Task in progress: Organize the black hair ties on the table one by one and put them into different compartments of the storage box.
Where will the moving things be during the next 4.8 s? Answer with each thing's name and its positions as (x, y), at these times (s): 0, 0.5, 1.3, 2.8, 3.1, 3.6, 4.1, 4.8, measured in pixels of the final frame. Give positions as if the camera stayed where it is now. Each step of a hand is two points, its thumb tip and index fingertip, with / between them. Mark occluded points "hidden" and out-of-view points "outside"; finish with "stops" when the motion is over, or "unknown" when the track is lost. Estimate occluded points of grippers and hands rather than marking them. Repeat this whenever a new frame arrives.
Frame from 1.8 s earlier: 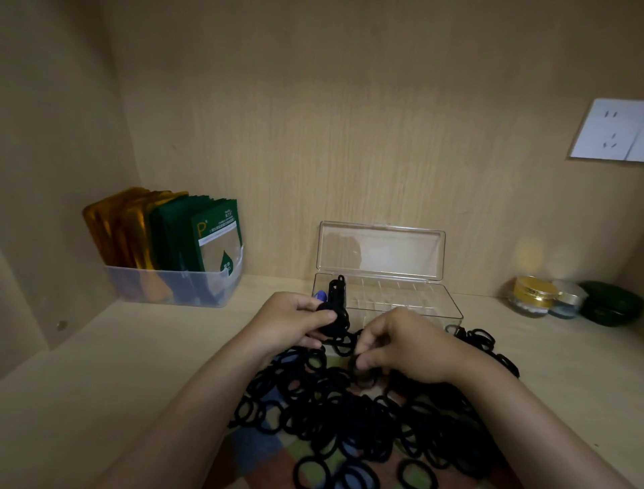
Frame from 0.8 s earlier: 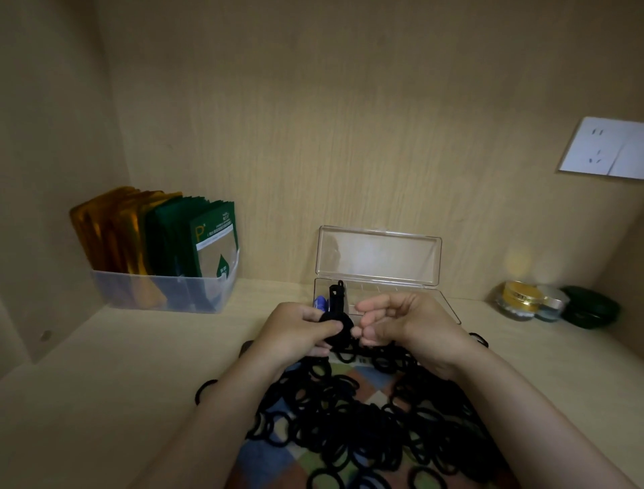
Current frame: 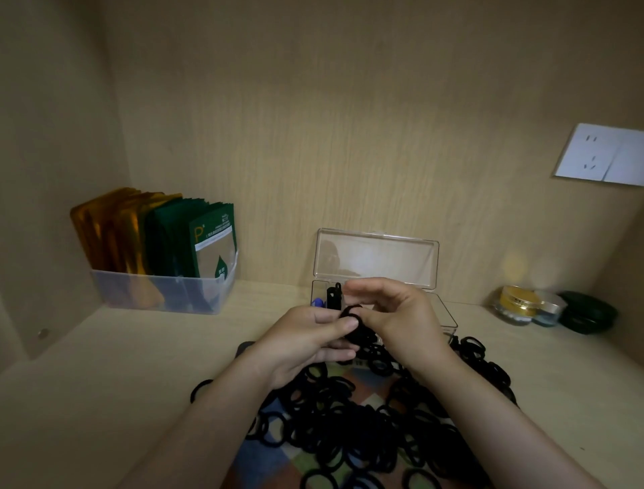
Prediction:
bunch of black hair ties: (357, 325) (356, 319) (344, 305) (362, 312) stops
bunch of black hair ties: hidden hidden hidden hidden hidden (359, 346) (337, 328) (338, 321)
left hand: (357, 321)/(364, 324) (352, 320)/(354, 304) (348, 315)/(349, 290) (344, 301)/(341, 284) (344, 332)/(331, 338) (329, 338)/(324, 346) (340, 318)/(338, 334) (327, 312)/(331, 324)
right hand: (352, 312)/(347, 286) (353, 314)/(347, 320) (352, 311)/(357, 310) (370, 294)/(351, 292) (359, 330)/(344, 328) (361, 336)/(357, 335) (337, 321)/(348, 324) (338, 318)/(331, 320)

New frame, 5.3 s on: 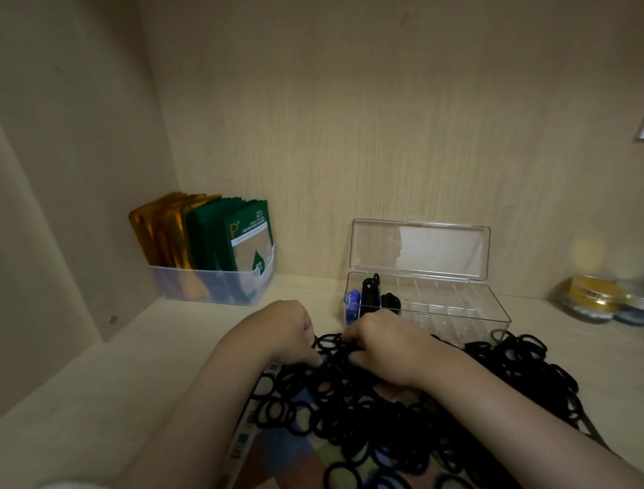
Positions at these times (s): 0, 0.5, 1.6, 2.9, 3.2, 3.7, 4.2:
bunch of black hair ties: (352, 348) (364, 336) (365, 315) (385, 305) (413, 266) (388, 290) (386, 292)
left hand: (322, 361)/(307, 353) (323, 326)/(328, 327) (362, 309)/(369, 321) (368, 291)/(381, 282) (369, 261)/(380, 254) (371, 289)/(382, 260) (378, 292)/(389, 270)
right hand: (352, 353)/(351, 356) (365, 334)/(359, 341) (376, 313)/(368, 319) (377, 298)/(375, 302) (409, 262)/(412, 269) (383, 283)/(399, 285) (396, 281)/(386, 285)

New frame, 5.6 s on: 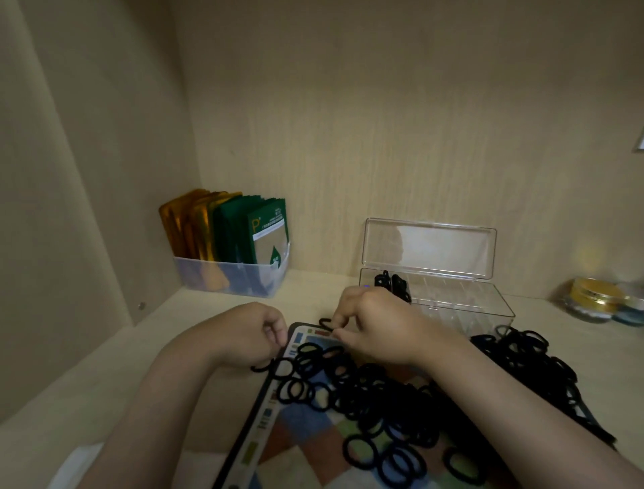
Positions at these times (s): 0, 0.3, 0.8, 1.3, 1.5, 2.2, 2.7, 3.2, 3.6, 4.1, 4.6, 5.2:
bunch of black hair ties: hidden (339, 362) (347, 332) (338, 359) (344, 352) (370, 372) (387, 321) (376, 316) (368, 320) (370, 313) (378, 306) (376, 297)
black hair tie: (263, 364) (269, 356) (309, 353) hidden hidden hidden hidden hidden hidden hidden hidden hidden
left hand: (273, 342)/(285, 347) (267, 357)/(264, 364) (299, 343)/(312, 343) (309, 350)/(319, 342) (307, 340)/(313, 342) (308, 362)/(317, 362) (356, 316)/(362, 318) (368, 312)/(383, 315) (364, 320)/(380, 311) (366, 310)/(364, 299) (348, 290)/(354, 298) (355, 295)/(356, 300)
right hand: (337, 333)/(336, 338) (346, 373)/(327, 353) (347, 329)/(346, 336) (337, 361)/(332, 353) (344, 347)/(338, 346) (384, 375)/(361, 364) (392, 322)/(377, 324) (381, 319)/(380, 322) (366, 323)/(375, 321) (363, 313)/(359, 318) (372, 307)/(370, 308) (371, 295)/(370, 298)

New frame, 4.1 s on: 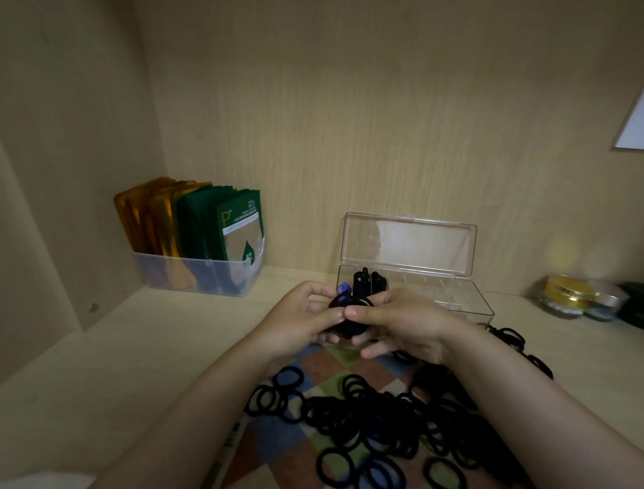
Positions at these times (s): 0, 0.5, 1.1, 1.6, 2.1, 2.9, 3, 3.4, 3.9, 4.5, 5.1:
bunch of black hair ties: (349, 314) (357, 306) (355, 297) (353, 305) (339, 306) (357, 303) (363, 297) (403, 255) (395, 277) (396, 302) (403, 309)
left hand: (345, 311)/(342, 298) (325, 289)/(332, 297) (333, 295)/(335, 300) (340, 288)/(352, 302) (331, 298)/(334, 306) (352, 300)/(351, 296) (353, 294)/(355, 289) (384, 250)/(379, 242) (378, 283)/(376, 256) (389, 291)/(394, 275) (400, 302)/(408, 276)
right hand: (341, 315)/(337, 319) (351, 308)/(348, 308) (350, 295)/(349, 298) (342, 306)/(351, 309) (367, 272)/(358, 294) (351, 296)/(341, 279) (359, 287)/(352, 268) (397, 253)/(397, 260) (390, 274)/(409, 283) (404, 283)/(403, 302) (425, 285)/(404, 284)

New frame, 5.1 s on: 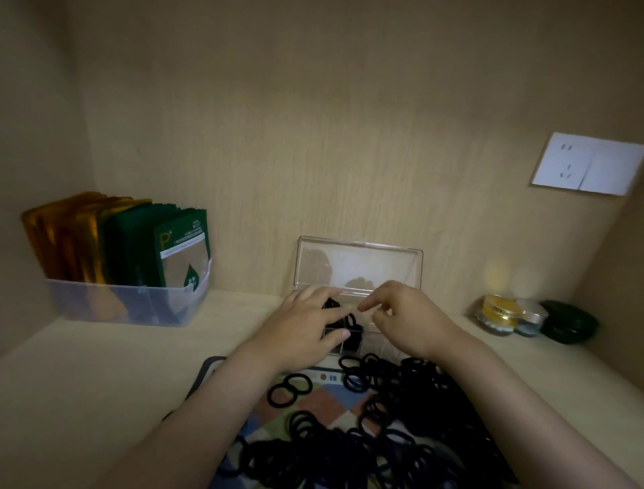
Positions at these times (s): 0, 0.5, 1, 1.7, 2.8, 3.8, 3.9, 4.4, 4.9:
bunch of black hair ties: hidden (359, 376) (338, 365) (319, 362) (246, 418) (255, 464) (255, 462) (323, 359) (334, 348)
left hand: (350, 328)/(358, 301) (307, 392)/(303, 379) (294, 360)/(293, 371) (320, 338)/(321, 353) (198, 412)/(199, 416) (232, 427)/(231, 442) (238, 431)/(237, 441) (270, 367)/(275, 375) (320, 338)/(335, 345)
right hand: (374, 310)/(355, 309) (352, 392)/(341, 363) (334, 361)/(333, 368) (313, 347)/(308, 335) (246, 426)/(237, 417) (261, 463)/(246, 439) (264, 461)/(253, 441) (327, 352)/(316, 355) (332, 342)/(333, 346)

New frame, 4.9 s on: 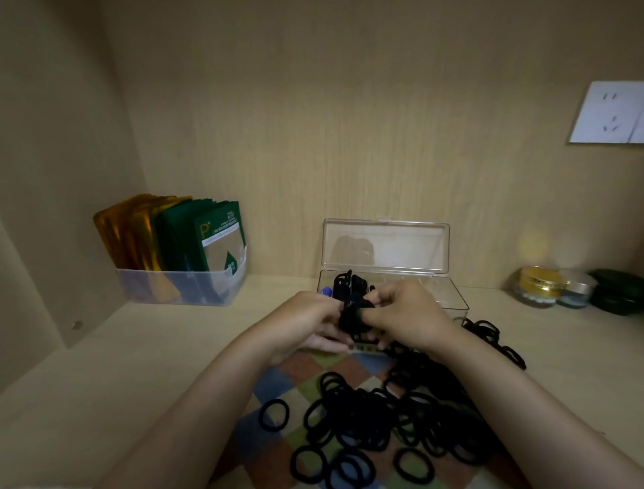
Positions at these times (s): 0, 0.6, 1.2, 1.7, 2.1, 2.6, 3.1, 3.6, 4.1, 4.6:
bunch of black hair ties: (355, 317) (357, 306) (396, 251) (379, 271) (371, 288) (374, 293) stops
bunch of black hair ties: hidden hidden hidden hidden hidden hidden hidden (332, 385) (373, 374) (349, 388)
left hand: (344, 309)/(359, 316) (355, 306)/(364, 298) (361, 257)/(378, 256) (371, 277)/(377, 276) (370, 286)/(372, 273) (371, 286)/(370, 265) (337, 300)/(345, 299) (289, 412)/(292, 405) (341, 384)/(354, 374) (327, 365)/(335, 367)
right hand: (356, 314)/(357, 317) (356, 310)/(353, 296) (394, 254)/(395, 259) (377, 273)/(388, 282) (378, 289)/(385, 290) (382, 285)/(368, 287) (359, 305)/(342, 305) (326, 384)/(316, 378) (369, 364)/(348, 361) (363, 392)/(350, 386)

